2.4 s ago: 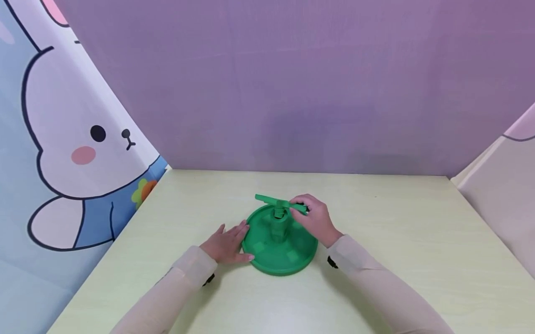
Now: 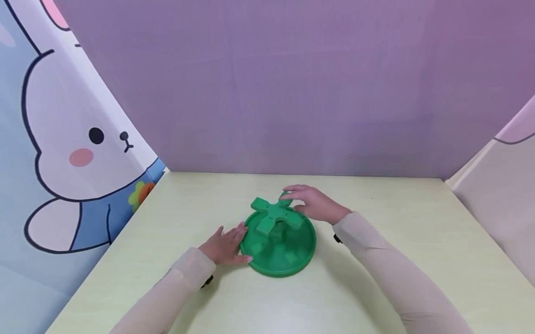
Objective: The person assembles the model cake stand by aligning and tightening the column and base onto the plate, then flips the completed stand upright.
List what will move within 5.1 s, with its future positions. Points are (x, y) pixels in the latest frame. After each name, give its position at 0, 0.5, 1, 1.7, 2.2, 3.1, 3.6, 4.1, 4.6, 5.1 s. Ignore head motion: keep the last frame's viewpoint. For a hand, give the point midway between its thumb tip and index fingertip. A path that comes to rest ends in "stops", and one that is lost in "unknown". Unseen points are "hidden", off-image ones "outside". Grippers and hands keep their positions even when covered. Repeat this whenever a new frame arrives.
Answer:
right hand: (286, 206) (279, 215) (276, 219) (282, 213) (281, 215) (282, 209) (282, 214) (279, 217) stops

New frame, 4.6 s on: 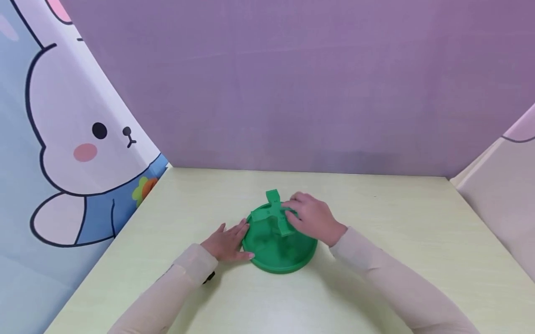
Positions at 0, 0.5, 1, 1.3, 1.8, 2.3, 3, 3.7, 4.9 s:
right hand: (282, 212) (283, 214) (280, 216) (279, 216) (289, 203) (285, 214) (284, 215) (283, 213) (292, 205)

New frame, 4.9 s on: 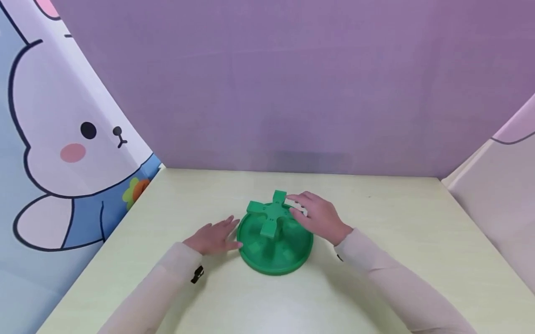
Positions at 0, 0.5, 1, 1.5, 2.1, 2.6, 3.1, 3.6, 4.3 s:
green cross-shaped base: (274, 212) (276, 210) (276, 210) (276, 210) (276, 209) (276, 210) (277, 209) (277, 201) (274, 194)
left hand: (238, 232) (234, 219) (233, 216) (237, 221) (242, 227) (244, 230) (242, 229) (243, 229) (238, 221)
right hand: (287, 205) (308, 193) (312, 202) (309, 214) (306, 224) (304, 224) (306, 224) (309, 224) (312, 222)

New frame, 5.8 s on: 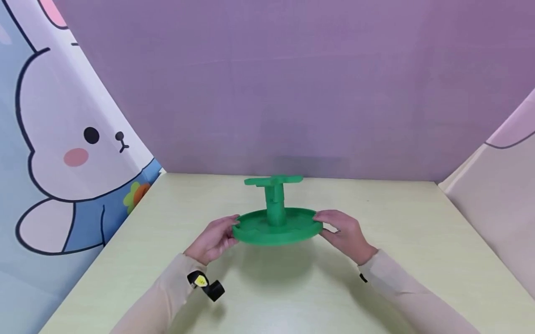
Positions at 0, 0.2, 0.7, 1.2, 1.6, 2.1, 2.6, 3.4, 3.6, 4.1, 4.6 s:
green cross-shaped base: (274, 181) (274, 181) (282, 177) hidden hidden hidden hidden (272, 255) (273, 255) (273, 258) (273, 260)
green round plate with column: (278, 226) (276, 228) (281, 212) (282, 209) (280, 216) (277, 217) (276, 219) (275, 214) (275, 214) (276, 217) (276, 220)
left hand: (237, 220) (238, 219) (240, 210) (238, 209) (237, 210) (235, 208) (237, 211) (235, 209) (235, 209) (237, 211) (238, 214)
right hand: (312, 224) (314, 227) (318, 215) (320, 211) (317, 211) (315, 210) (313, 213) (312, 207) (312, 208) (313, 211) (312, 215)

